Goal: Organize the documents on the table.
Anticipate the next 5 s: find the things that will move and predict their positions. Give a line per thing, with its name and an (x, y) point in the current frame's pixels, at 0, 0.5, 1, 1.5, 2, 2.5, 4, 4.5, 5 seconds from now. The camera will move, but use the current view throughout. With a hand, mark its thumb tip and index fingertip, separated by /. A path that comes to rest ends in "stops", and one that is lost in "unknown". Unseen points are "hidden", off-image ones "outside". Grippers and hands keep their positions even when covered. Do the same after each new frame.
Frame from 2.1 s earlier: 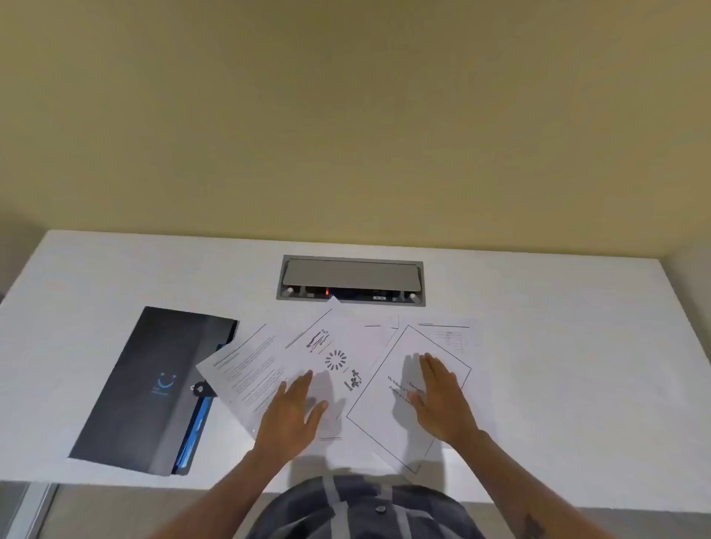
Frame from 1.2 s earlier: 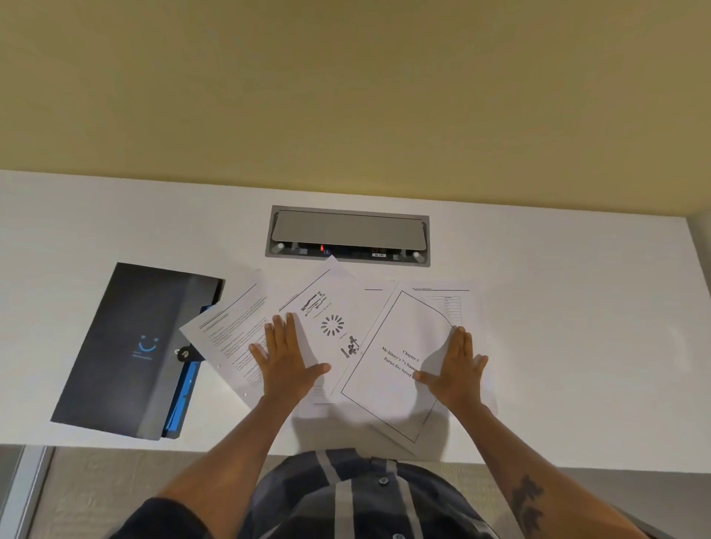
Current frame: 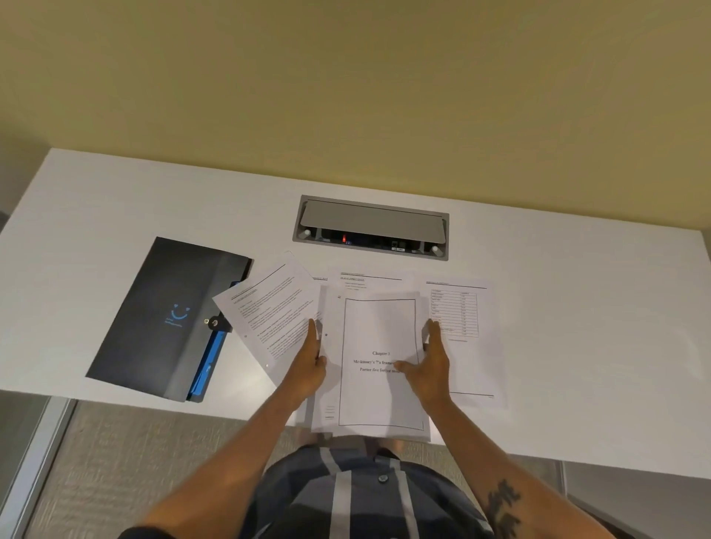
bordered chapter title page: (378, 362) (359, 381) (355, 398) (352, 386) (366, 380) (341, 391) (301, 369) (306, 356) (332, 361)
sheet with printed table: (461, 339) (461, 339) (459, 342) (479, 353) (450, 363) (392, 376) hidden hidden hidden
resume-style printed sheets: (371, 284) (371, 284) (371, 284) (371, 284) (371, 284) (371, 284) (406, 333) (453, 311) (407, 345)
left hand: (325, 356)/(311, 316) (321, 364)/(318, 360) (315, 387)/(312, 384) (314, 380)/(308, 369) (326, 366)/(325, 350) (306, 378)/(292, 369) (265, 378)/(260, 368) (261, 359)/(264, 345) (286, 355)/(292, 339)
right hand: (392, 366)/(432, 323) (435, 341)/(463, 313) (463, 355)/(490, 292) (486, 365)/(504, 354) (429, 371)/(435, 348) (371, 391)/(358, 364) (429, 327)/(435, 329) (497, 297)/(505, 292) (402, 314)/(395, 300)

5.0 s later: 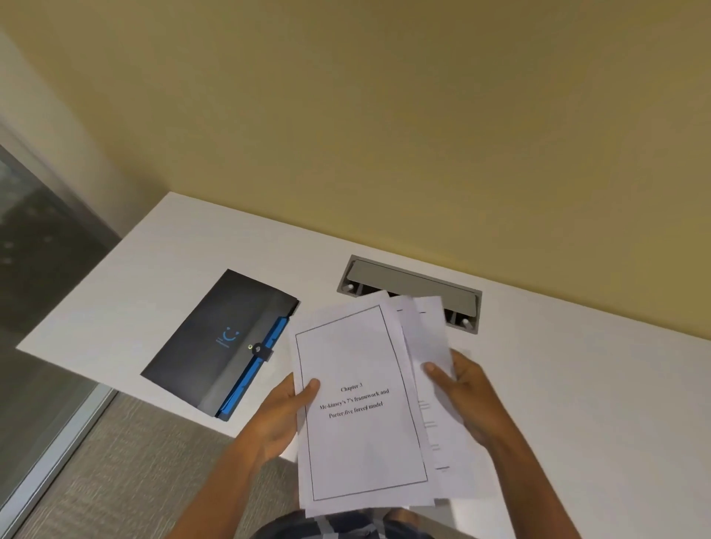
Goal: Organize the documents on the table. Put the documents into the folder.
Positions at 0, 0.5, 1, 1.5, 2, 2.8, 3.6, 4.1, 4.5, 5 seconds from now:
bordered chapter title page: (355, 400) (329, 415) (284, 435) (287, 422) (297, 417) (300, 411) (302, 414) (339, 414) (355, 404) (386, 345)
sheet with text paragraphs: (302, 350) (302, 350) (352, 369) (358, 367) (347, 365) hidden hidden hidden hidden hidden
sheet with paw-like drawings: hidden (369, 343) (369, 343) (369, 343) (369, 343) (369, 343) (371, 377) (402, 392) hidden hidden
left hand: (317, 383)/(323, 372) (300, 426)/(299, 417) (250, 448)/(255, 439) (256, 438)/(257, 425) (262, 428)/(267, 417) (274, 431)/(271, 416) (275, 434)/(275, 418) (305, 424)/(300, 400) (325, 412)/(322, 393) (352, 363)/(345, 341)
right hand: (427, 364)/(421, 350) (369, 364)/(357, 374) (378, 403)/(414, 367) (387, 394)/(402, 386) (379, 425)/(376, 415) (377, 381)/(386, 371) (401, 393)/(407, 376) (404, 393)/(396, 379) (412, 381)/(391, 388) (418, 366)/(434, 345)

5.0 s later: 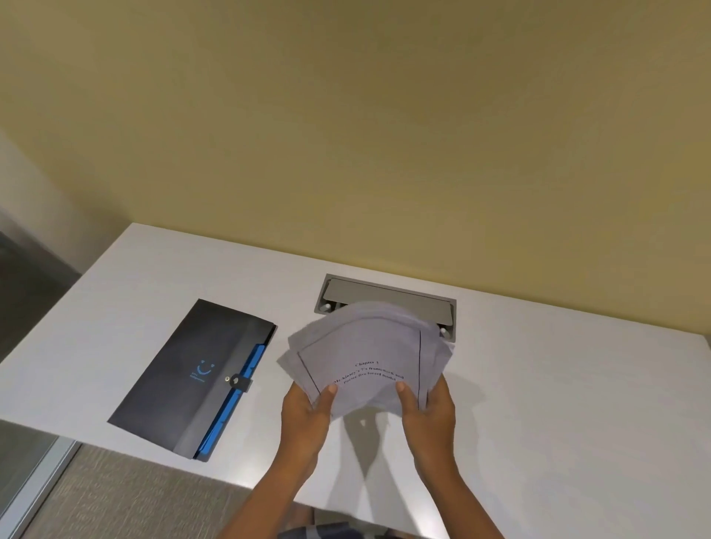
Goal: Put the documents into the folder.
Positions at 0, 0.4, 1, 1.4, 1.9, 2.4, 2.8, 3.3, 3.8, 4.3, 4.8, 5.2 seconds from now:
black and blue folder: (194, 376) (194, 376) (194, 376) (194, 376) (194, 376) (190, 372) (184, 370) (252, 370) (364, 382) (377, 384) (378, 384) (386, 384)
bordered chapter title page: (367, 365) (369, 403) (373, 402) (382, 413) (392, 462) (390, 464) (398, 462) (430, 431) (465, 398) (445, 393) (410, 377) (394, 373)
left hand: (334, 386)/(325, 365) (338, 415)/(323, 389) (340, 415)/(326, 388) (286, 418)/(284, 404) (220, 443)/(191, 412) (219, 431)/(198, 398) (205, 417)/(195, 380) (232, 393)/(244, 363) (339, 408)/(351, 375) (366, 414)/(370, 381) (373, 414)/(372, 381) (373, 409)/(370, 384)
right hand: (400, 383)/(413, 360) (391, 413)/(407, 394) (390, 421)/(398, 408) (403, 429)/(405, 421) (417, 478)/(416, 473) (414, 483)/(413, 479) (421, 481)/(419, 478) (459, 448)/(458, 451) (501, 406)/(499, 402) (475, 377)/(471, 384) (426, 358)/(425, 360) (390, 375)/(396, 371)

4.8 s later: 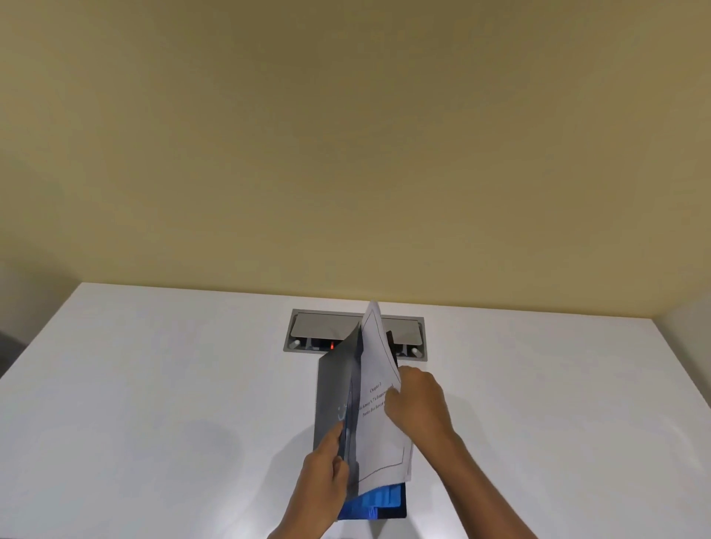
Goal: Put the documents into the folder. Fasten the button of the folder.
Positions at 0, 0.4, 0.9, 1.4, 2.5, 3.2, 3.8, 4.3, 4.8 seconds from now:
black and blue folder: (347, 422) (354, 420) (357, 422) (361, 425) (360, 445) (355, 441) (353, 440) (357, 439) (308, 443)
bordered chapter title page: (379, 409) (364, 406) (360, 407) (365, 412) hidden hidden hidden hidden hidden
left hand: (347, 454)/(343, 418) (346, 448)/(342, 422) (348, 454)/(345, 419) (349, 462)/(353, 425) (364, 494)/(352, 454) (344, 503)/(335, 461) (334, 489)/(333, 459) (294, 466)/(302, 448) (257, 466)/(267, 462)
right hand: (393, 387)/(392, 388) (361, 408)/(367, 403) (351, 426)/(357, 419) (358, 433)/(358, 431) (418, 450)/(413, 450) (398, 442)/(399, 436) (394, 439)/(395, 436) (413, 461)/(405, 459) (367, 464)/(358, 462)

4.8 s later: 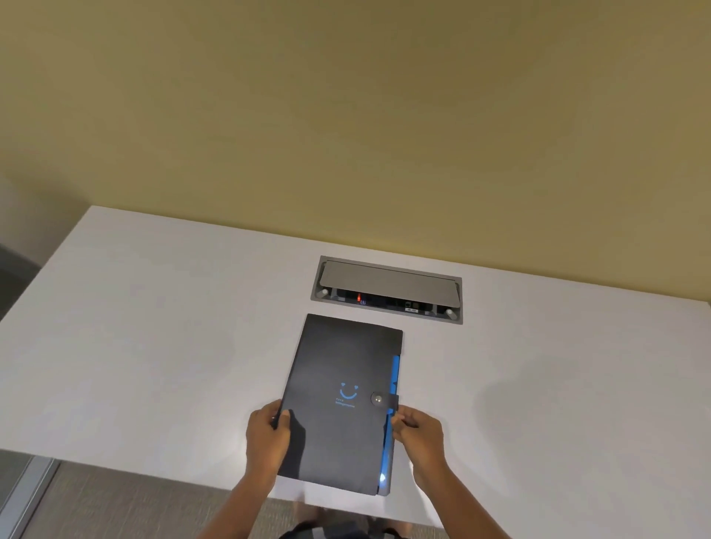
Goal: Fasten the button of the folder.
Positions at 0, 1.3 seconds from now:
black and blue folder: (341, 400) (260, 285)
left hand: (285, 415)/(295, 412) (222, 295)/(217, 292)
right hand: (396, 423)/(388, 421) (276, 317)/(301, 296)

